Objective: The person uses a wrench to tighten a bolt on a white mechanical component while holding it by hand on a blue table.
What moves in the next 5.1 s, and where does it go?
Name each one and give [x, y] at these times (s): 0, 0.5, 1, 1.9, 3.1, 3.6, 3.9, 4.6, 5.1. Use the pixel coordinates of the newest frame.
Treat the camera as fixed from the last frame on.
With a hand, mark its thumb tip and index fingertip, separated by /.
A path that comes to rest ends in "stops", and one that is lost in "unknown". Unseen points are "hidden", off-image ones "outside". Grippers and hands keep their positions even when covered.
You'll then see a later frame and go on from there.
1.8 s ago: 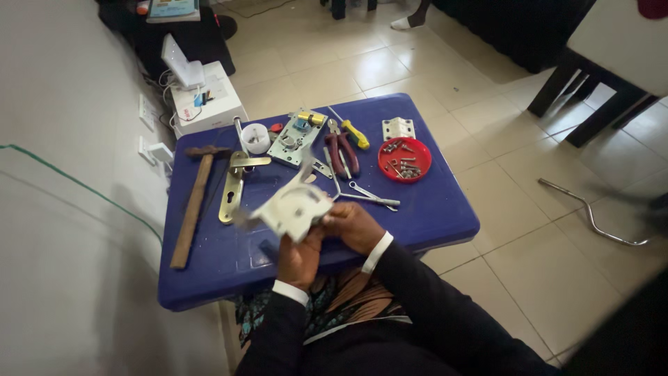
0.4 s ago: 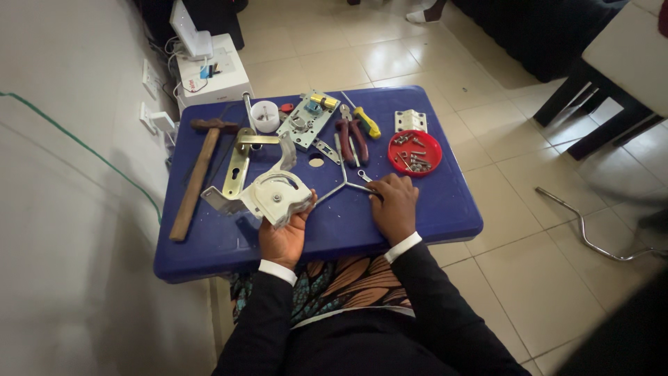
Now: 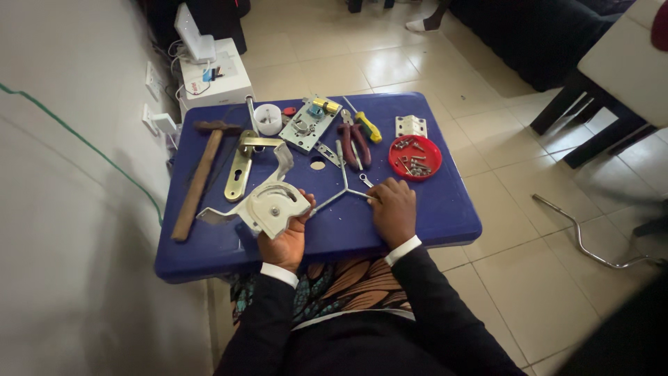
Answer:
Y-shaped socket wrench: [347, 190] [359, 175] [379, 164] [397, 156] [385, 169] [385, 172] [380, 170] [421, 158] [399, 178]
right hand: [369, 200]/[369, 196] [378, 192]/[381, 187] [393, 188]/[397, 181] [400, 159]/[398, 141] [390, 165]/[378, 157] [393, 169]/[379, 161] [396, 169]/[374, 157] [434, 148]/[418, 131] [387, 178]/[384, 182]

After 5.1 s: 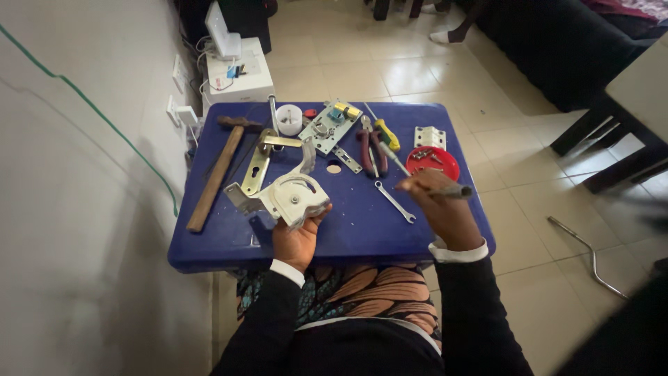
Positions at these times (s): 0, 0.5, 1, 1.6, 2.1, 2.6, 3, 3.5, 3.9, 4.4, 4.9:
white metal bracket: [290, 195] [290, 195] [301, 175] [303, 174] [309, 177] [312, 183] [315, 185] [319, 180] [317, 180] [319, 187] [314, 187]
Y-shaped socket wrench: [420, 184] [385, 191] [425, 191] [399, 201] [396, 205] [396, 207] [400, 205] [401, 207] [399, 196] stops
left hand: [287, 203]/[300, 188] [287, 203]/[300, 189] [296, 183]/[296, 171] [286, 175]/[292, 160] [293, 178]/[294, 161] [304, 182]/[303, 164] [296, 181]/[303, 165] [299, 173]/[312, 174] [294, 173]/[304, 169] [297, 179]/[300, 170] [268, 180]/[298, 171]
right hand: [408, 183]/[404, 187] [395, 221]/[383, 172] [416, 177]/[416, 172] [382, 203]/[376, 190] [377, 208]/[374, 197] [380, 207]/[373, 203] [380, 206]/[373, 201] [378, 214]/[372, 208] [373, 207]/[368, 197] [378, 200]/[375, 190] [380, 207]/[371, 186]

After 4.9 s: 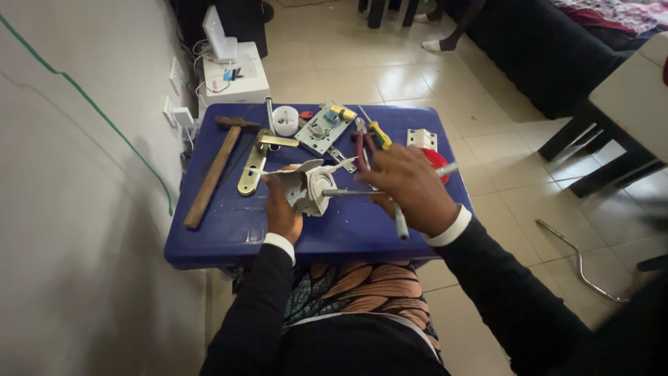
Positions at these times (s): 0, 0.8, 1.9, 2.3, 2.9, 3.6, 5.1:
Y-shaped socket wrench: [391, 193] [389, 178] [442, 112] [425, 107] [418, 112] [421, 117] [413, 118]
right hand: [373, 204]/[364, 182] [403, 184]/[383, 183] [441, 116]/[437, 108] [427, 108]/[418, 103] [432, 121]/[416, 110] [437, 134]/[420, 116] [411, 145]/[412, 131]

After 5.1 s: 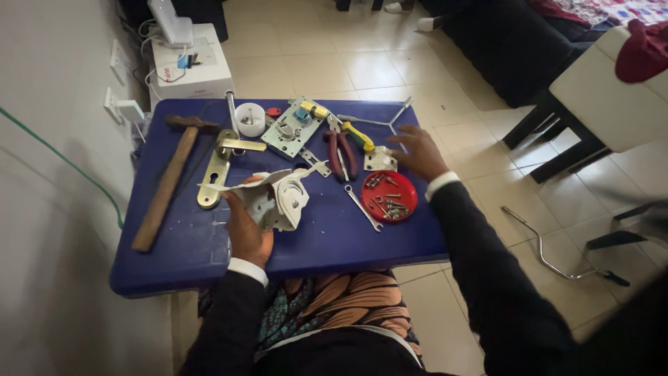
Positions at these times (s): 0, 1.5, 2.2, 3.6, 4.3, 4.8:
small combination wrench: [363, 208] [363, 208] [363, 208] [341, 196] [340, 200] [338, 186]
white metal hinge: [380, 160] [375, 161] [381, 160] [311, 184] stops
left hand: [220, 195]/[255, 180] [220, 197]/[252, 182] [217, 197]/[255, 182] [209, 203]/[240, 185] stops
right hand: [388, 153]/[389, 138] [382, 171]/[374, 139] [385, 175]/[380, 126] [346, 204]/[348, 189] [341, 209]/[340, 189] [345, 200]/[334, 187]

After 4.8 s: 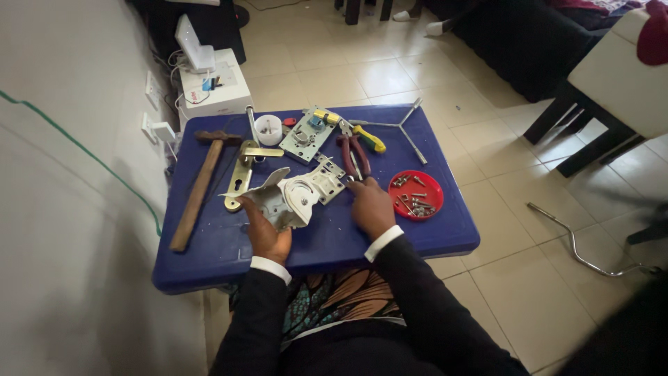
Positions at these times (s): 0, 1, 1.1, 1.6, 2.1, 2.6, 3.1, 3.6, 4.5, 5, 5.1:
white metal bracket: [286, 200] [302, 203] [305, 203] [306, 201] [310, 194] [307, 192] [304, 194] stops
small combination wrench: [352, 182] [342, 178] [346, 174] [354, 168] [364, 169] [347, 175] [349, 185] [337, 214] [325, 221] [333, 206] [331, 200]
left hand: [237, 202]/[263, 188] [273, 196]/[285, 178] [291, 202]/[290, 178] [261, 196]/[290, 183] [278, 203]/[276, 199] [307, 214]/[310, 205] [291, 201]/[300, 197] [298, 204]/[307, 212] [291, 206]/[305, 202] [289, 206]/[302, 198] [288, 206]/[300, 197]
right hand: [359, 195]/[348, 182] [336, 179]/[326, 176] [341, 174]/[331, 181] [342, 171]/[337, 176] [343, 174]/[342, 177] [332, 187]/[333, 162] [345, 194]/[343, 176] [334, 222]/[329, 206] [321, 229]/[326, 221] [329, 210]/[326, 203] [328, 204]/[331, 194]

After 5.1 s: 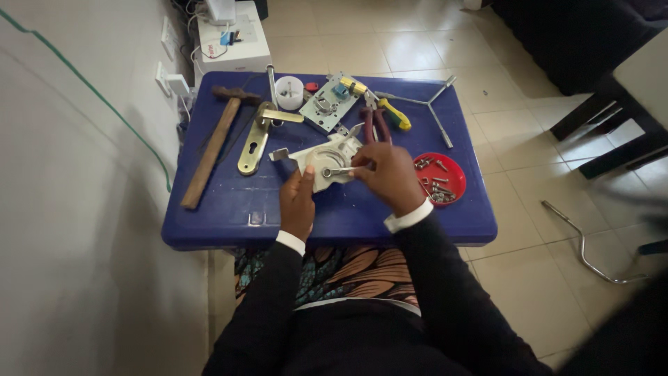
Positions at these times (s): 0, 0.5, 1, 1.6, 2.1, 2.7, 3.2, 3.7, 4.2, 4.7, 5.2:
small combination wrench: [351, 169] [353, 172] [352, 183] [349, 159] [343, 191] [357, 181] [345, 187] [359, 186] [352, 189] [359, 173] [359, 154]
left hand: [309, 170]/[321, 161] [309, 167]/[322, 163] [309, 166]/[322, 162] [308, 168]/[321, 162] [305, 167]/[319, 162] [306, 168]/[321, 162] [323, 177]/[330, 172] [331, 182]/[326, 166] [317, 174]/[325, 170] [324, 176]/[326, 166] [325, 177]/[328, 167]
right hand: [351, 172]/[355, 162] [362, 174]/[367, 177] [358, 187]/[360, 187] [356, 155]/[364, 149] [357, 187]/[362, 198] [362, 192]/[353, 179] [356, 201]/[347, 183] [371, 200]/[363, 182] [359, 204]/[352, 187] [369, 178]/[361, 171] [369, 155]/[359, 146]

